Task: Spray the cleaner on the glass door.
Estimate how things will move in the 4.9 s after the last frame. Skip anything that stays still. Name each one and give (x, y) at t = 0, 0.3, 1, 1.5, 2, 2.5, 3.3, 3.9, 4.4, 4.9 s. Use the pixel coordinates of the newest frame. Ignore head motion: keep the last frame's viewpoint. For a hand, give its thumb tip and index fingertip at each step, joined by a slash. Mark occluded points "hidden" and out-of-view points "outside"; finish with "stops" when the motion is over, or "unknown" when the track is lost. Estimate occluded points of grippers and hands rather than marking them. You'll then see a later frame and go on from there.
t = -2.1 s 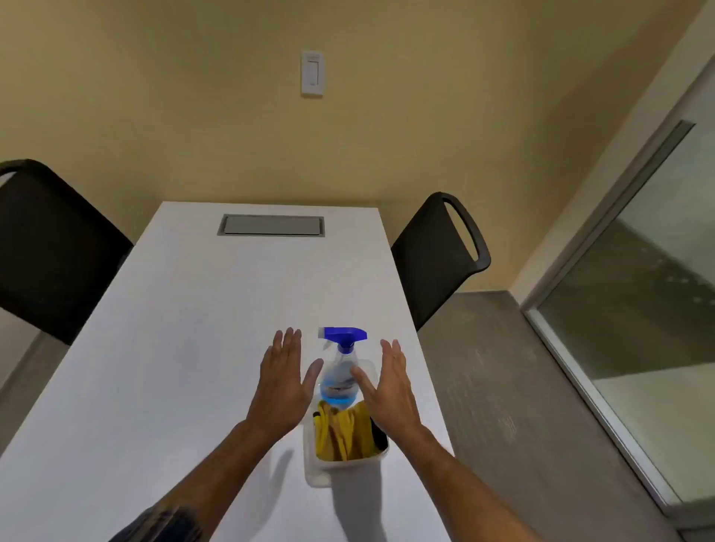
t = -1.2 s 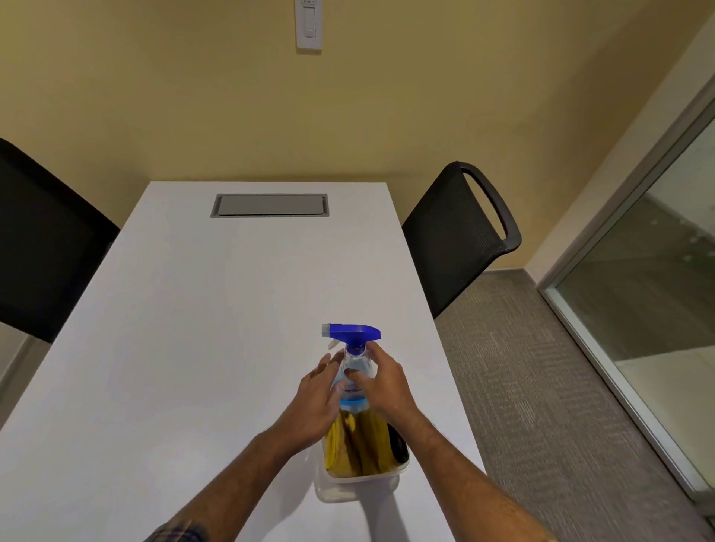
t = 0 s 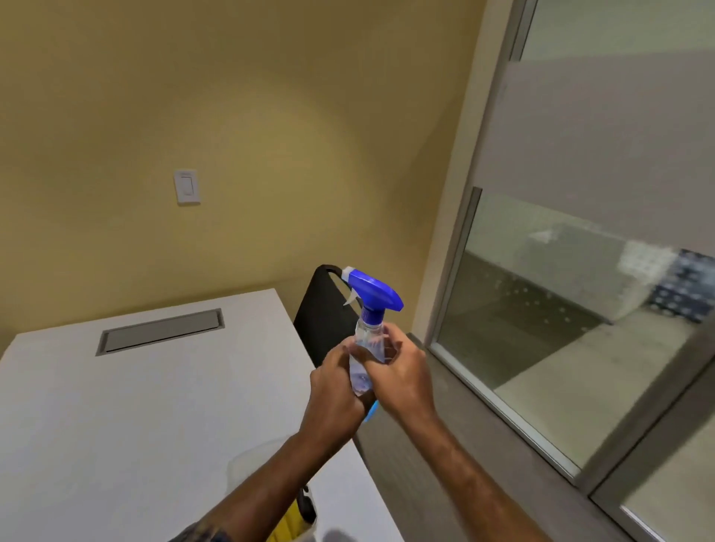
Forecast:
spray bottle with blue nozzle: (368, 344) (505, 344) outside outside outside outside outside outside outside outside
left hand: (384, 371)/(368, 347) (522, 385)/(501, 351) outside outside outside outside outside outside outside outside
right hand: (351, 344)/(367, 331) (484, 339)/(498, 332) outside outside outside outside outside outside outside outside

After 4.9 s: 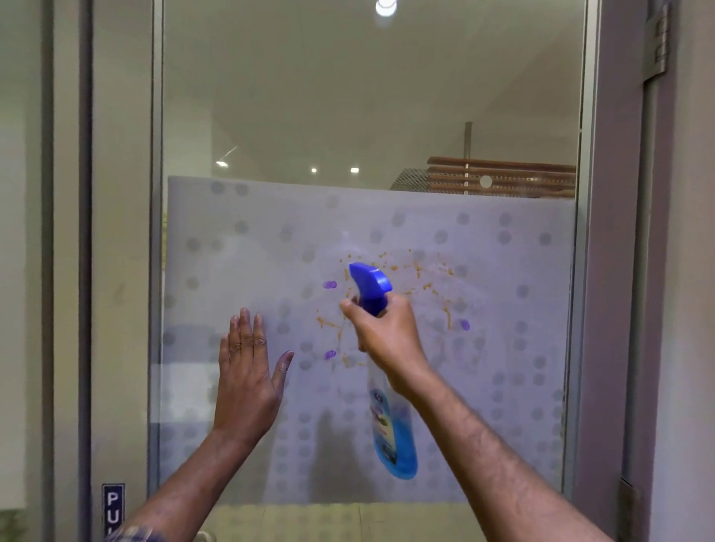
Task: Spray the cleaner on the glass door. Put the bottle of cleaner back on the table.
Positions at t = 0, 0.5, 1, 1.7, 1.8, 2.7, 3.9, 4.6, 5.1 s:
spray bottle with blue nozzle: (383, 374) (405, 484) (477, 494) outside outside hidden hidden hidden hidden
left hand: (285, 355)/(254, 318) (285, 354)/(254, 318) (289, 352)/(254, 318) outside/(365, 505) outside unknown
right hand: (345, 302)/(353, 317) (362, 416)/(374, 432) (447, 407)/(449, 422) (352, 453)/(360, 448) (330, 476)/(340, 468) unknown

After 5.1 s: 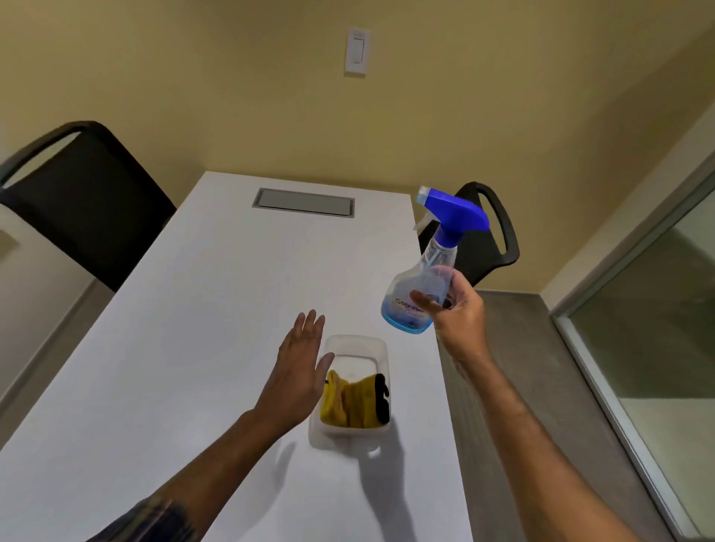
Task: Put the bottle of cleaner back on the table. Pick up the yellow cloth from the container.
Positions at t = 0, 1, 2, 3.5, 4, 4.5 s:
spray bottle with blue nozzle: (430, 266) (362, 277) (361, 289) (368, 289) stops
yellow cloth with black trim: (354, 401) (354, 401) (354, 401) (355, 405) (356, 388) (360, 365)
left hand: (328, 351)/(318, 313) (340, 386)/(329, 354) (340, 390)/(325, 362) (354, 397)/(327, 360) (357, 400)/(328, 362) (349, 381)/(349, 352)
right hand: (414, 293)/(429, 272) (357, 299)/(366, 283) (357, 313)/(369, 296) (333, 393)/(336, 393) (345, 377)/(346, 375) (362, 360)/(355, 351)

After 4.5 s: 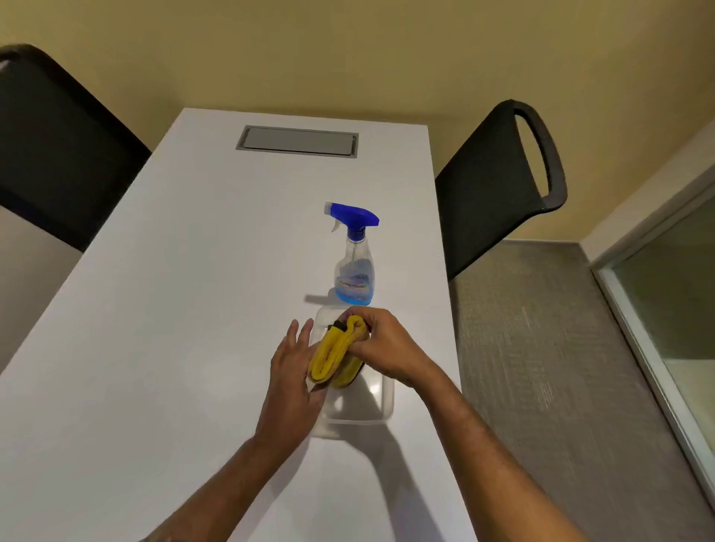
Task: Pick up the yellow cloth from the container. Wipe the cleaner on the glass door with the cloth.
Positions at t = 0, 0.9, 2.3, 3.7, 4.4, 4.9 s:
yellow cloth with black trim: (340, 353) (468, 348) hidden hidden hidden hidden
left hand: (331, 368)/(329, 333) (400, 275)/(398, 277) unknown
right hand: (345, 343)/(336, 332) (508, 265)/(512, 269) unknown

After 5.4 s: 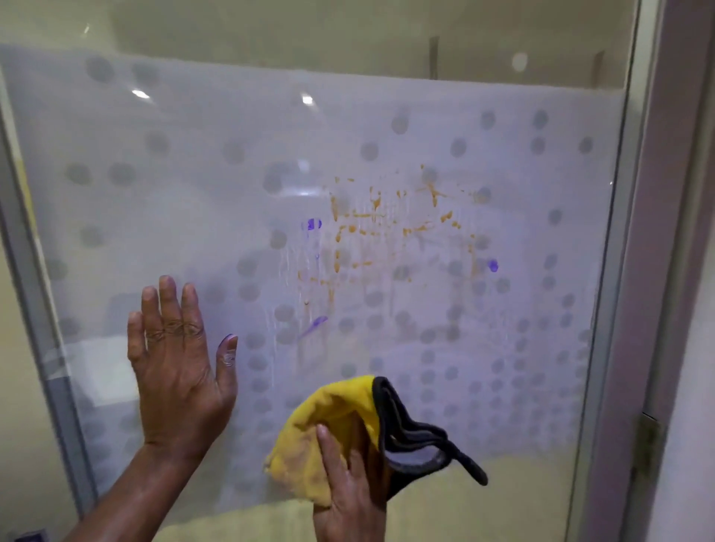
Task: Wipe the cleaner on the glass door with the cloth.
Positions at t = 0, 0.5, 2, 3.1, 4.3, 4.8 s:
yellow cloth with black trim: (355, 439) (543, 295) (509, 150) (559, 302) hidden hidden
left hand: (223, 331)/(176, 286) (226, 330)/(178, 286) (225, 330)/(182, 281) (190, 340)/(143, 297) unknown
right hand: (325, 472)/(317, 414) (476, 305)/(520, 256) (441, 170)/(479, 98) (484, 314)/(516, 265) unknown

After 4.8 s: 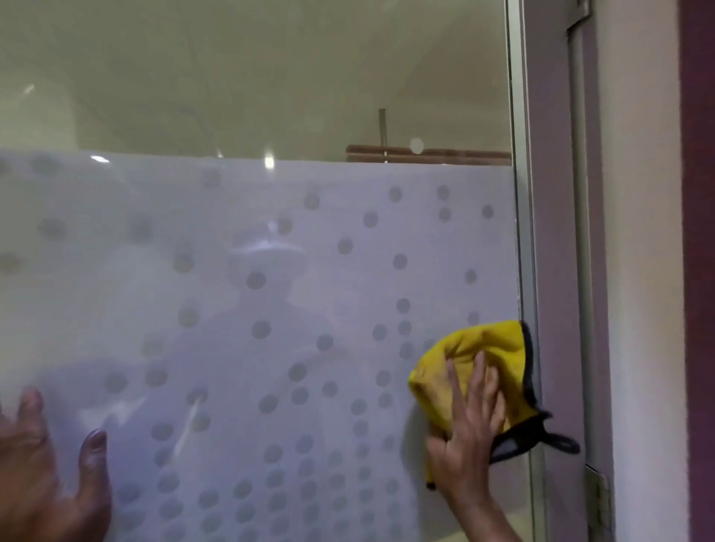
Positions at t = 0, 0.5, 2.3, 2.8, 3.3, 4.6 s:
yellow cloth with black trim: hidden hidden hidden hidden (213, 183) outside

